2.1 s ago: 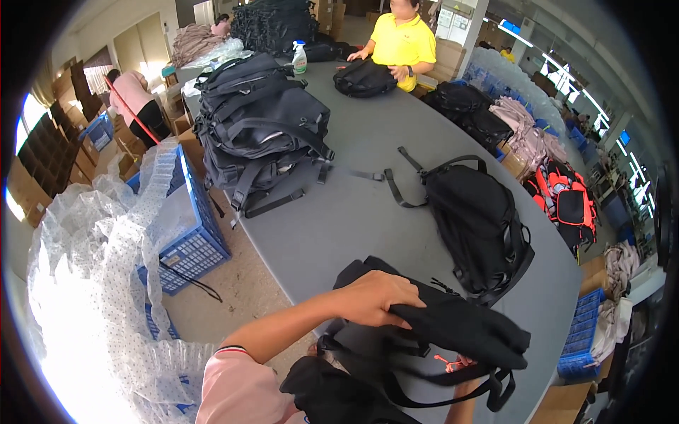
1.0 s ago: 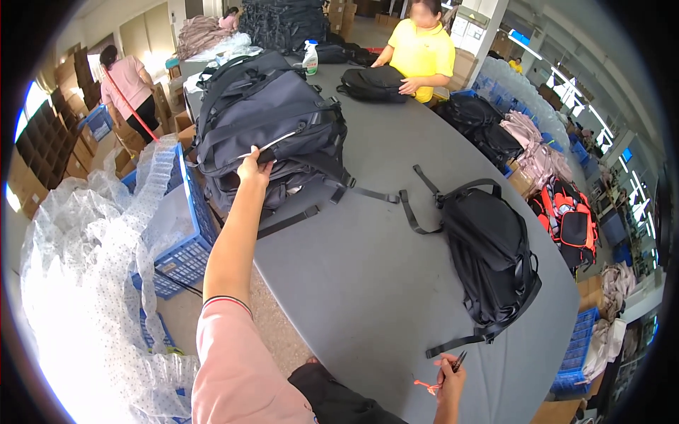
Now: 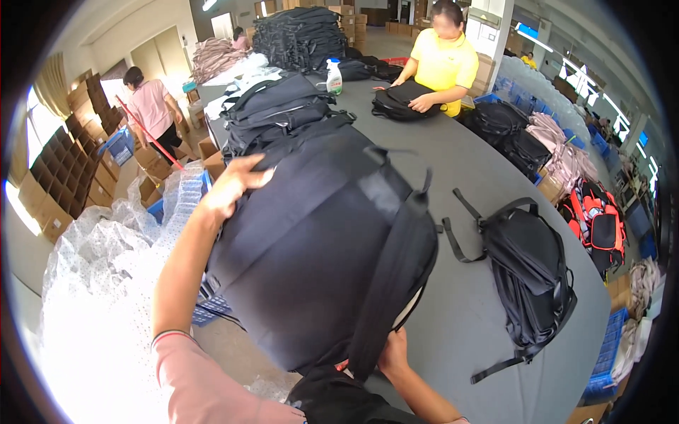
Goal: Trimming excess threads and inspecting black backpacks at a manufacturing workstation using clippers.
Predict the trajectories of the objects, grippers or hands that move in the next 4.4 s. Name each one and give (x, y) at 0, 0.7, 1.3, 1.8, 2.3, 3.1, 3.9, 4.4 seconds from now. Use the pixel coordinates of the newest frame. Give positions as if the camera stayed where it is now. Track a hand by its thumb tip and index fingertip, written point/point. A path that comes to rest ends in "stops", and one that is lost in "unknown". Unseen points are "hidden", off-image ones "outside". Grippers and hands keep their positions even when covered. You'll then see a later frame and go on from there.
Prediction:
black backpack: (318, 249) (271, 170) (328, 163) (448, 140) (482, 168) stops
black backpack: (325, 215) (325, 215) (387, 203) (426, 183) (461, 167) stops
black backpack: (527, 252) (527, 252) (527, 252) (527, 252) (527, 252) (486, 286) (429, 351) (429, 347)
thread clippers with orange cord: (449, 323) (345, 221) (410, 265) (450, 328) (466, 363) (544, 363) (498, 366) hidden
left hand: (272, 169)/(270, 159) (226, 212)/(233, 217) (280, 201)/(284, 200) (403, 167)/(396, 162) (467, 187)/(455, 183) (435, 284)/(433, 272) (405, 324)/(395, 328) (422, 341)/(417, 354)
right hand: (378, 321)/(373, 315) (340, 216)/(329, 214) (403, 258)/(392, 258) (446, 320)/(438, 318) (467, 354)/(459, 352) (541, 352)/(535, 348) (490, 365)/(487, 364) (481, 365)/(487, 366)

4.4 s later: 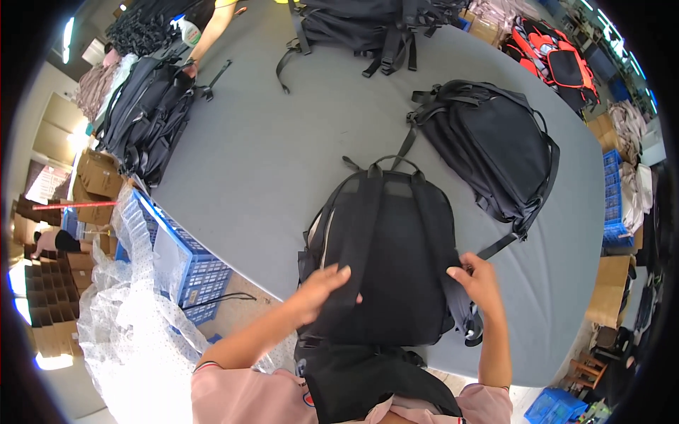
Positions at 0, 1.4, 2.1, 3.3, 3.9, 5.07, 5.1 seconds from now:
black backpack: (384, 260) (412, 253) (408, 248) (404, 248) (405, 242) stops
thread clippers with orange cord: hidden (474, 212) (451, 191) (427, 161) (429, 169) (454, 161) (463, 163)
left hand: (350, 270)/(356, 284) (434, 171)/(438, 165) (436, 172)/(437, 162) (409, 172)/(400, 162) (411, 173)/(414, 170) stops
right hand: (454, 270)/(464, 269) (468, 213)/(470, 212) (448, 194)/(453, 188) (425, 162)/(428, 158) (430, 175)/(433, 165) (451, 172)/(454, 165) (459, 173)/(462, 168)

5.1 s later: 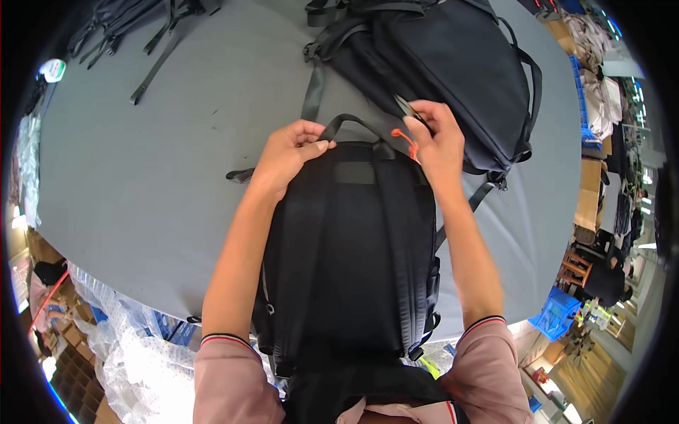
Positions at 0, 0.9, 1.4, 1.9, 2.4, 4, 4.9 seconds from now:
black backpack: (350, 254) (349, 259) (343, 275) (347, 304) (345, 304) (344, 299) (343, 294)
thread clippers with orange cord: (410, 110) (388, 172) (414, 188) (419, 250) (420, 245) (395, 227) (379, 198)
left hand: (327, 144)/(329, 134) (362, 182)/(360, 169) (367, 207)/(363, 148) (379, 257)/(373, 209) (378, 232)/(369, 214) (372, 228)/(364, 209) (362, 228)/(349, 167)
right hand: (405, 128)/(409, 117) (374, 179)/(383, 161) (392, 202)/(386, 180) (391, 258)/(390, 223) (417, 254)/(429, 237) (403, 237)/(409, 224) (373, 203)/(378, 176)

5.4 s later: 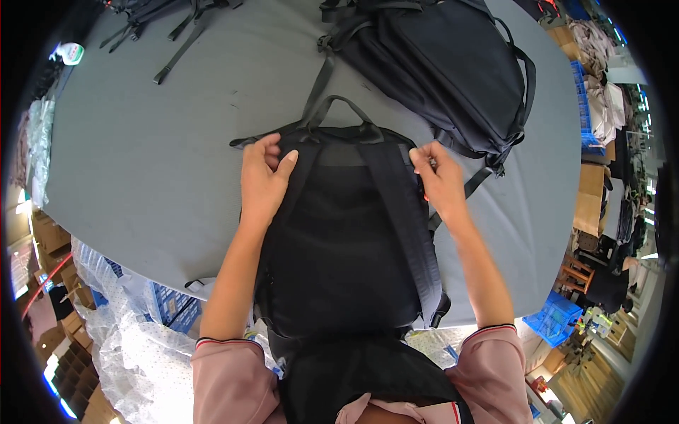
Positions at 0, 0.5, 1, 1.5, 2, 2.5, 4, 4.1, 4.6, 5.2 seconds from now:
black backpack: (345, 233) (344, 239) (342, 239) (337, 234) (343, 225) (328, 219) (326, 285) (327, 294) (344, 301) (343, 286)
thread clippers with orange cord: (432, 163) (408, 182) (407, 181) (405, 179) (419, 176) (423, 91) (316, 202) (311, 232) (374, 322) (366, 318)
left hand: (292, 153)/(276, 140) (299, 182)/(296, 173) (303, 185)/(296, 171) (292, 179)/(280, 157) (322, 155)/(322, 125) (275, 99)/(270, 100) (339, 323)/(314, 297) (341, 336)/(320, 314) (344, 347)/(327, 316) (351, 337)/(328, 310)
right hand: (410, 152)/(419, 160) (393, 183)/(407, 182) (392, 184)/(407, 181) (388, 183)/(395, 174) (399, 184)/(399, 177) (397, 101)/(414, 111) (293, 222)/(294, 209) (293, 251)/(288, 235) (369, 322)/(378, 317) (364, 316)/(371, 312)

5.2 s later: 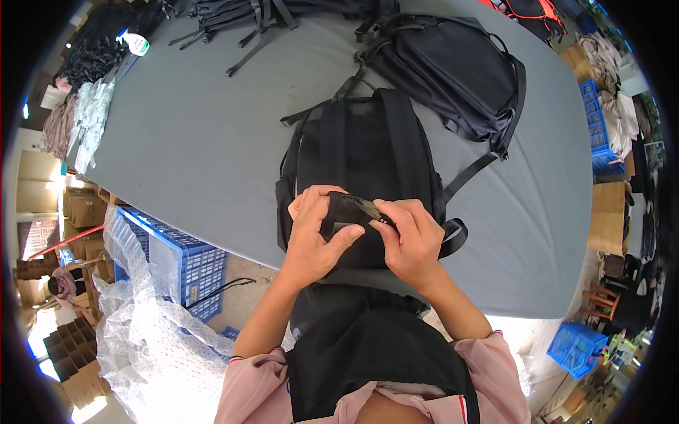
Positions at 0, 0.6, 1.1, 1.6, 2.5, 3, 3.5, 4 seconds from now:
black backpack: (361, 178) (364, 174) (367, 172) stops
thread clippers with orange cord: (379, 215) (383, 214) (383, 213) (381, 211) (383, 212) (393, 215) (380, 217) (381, 215)

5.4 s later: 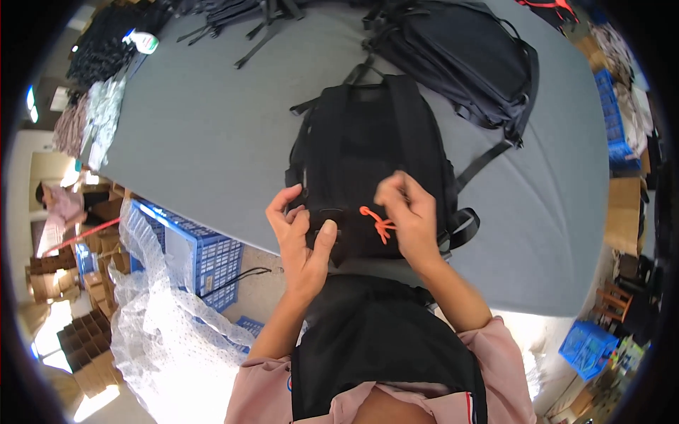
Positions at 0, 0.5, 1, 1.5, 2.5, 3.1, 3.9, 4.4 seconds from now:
black backpack: (369, 170) (359, 184) (362, 180) (352, 176) (352, 184) (364, 175) (327, 186) (329, 185)
thread clippers with orange cord: hidden (353, 199) (371, 183) (368, 205) (430, 180) (311, 221) (332, 217) (332, 222)
left hand: (334, 224)/(326, 213) (345, 258)/(307, 214) (353, 241)/(342, 228) (297, 193)/(323, 207) (360, 186)/(371, 188) (297, 211)/(306, 220) (291, 218)/(303, 206) (303, 224)/(315, 220)
right hand: (384, 187)/(385, 201) (329, 213)/(341, 218) (349, 187)/(343, 186) (357, 214)/(360, 192) (422, 186)/(427, 172) (313, 231)/(316, 216) (333, 224)/(327, 204) (336, 227)/(329, 213)

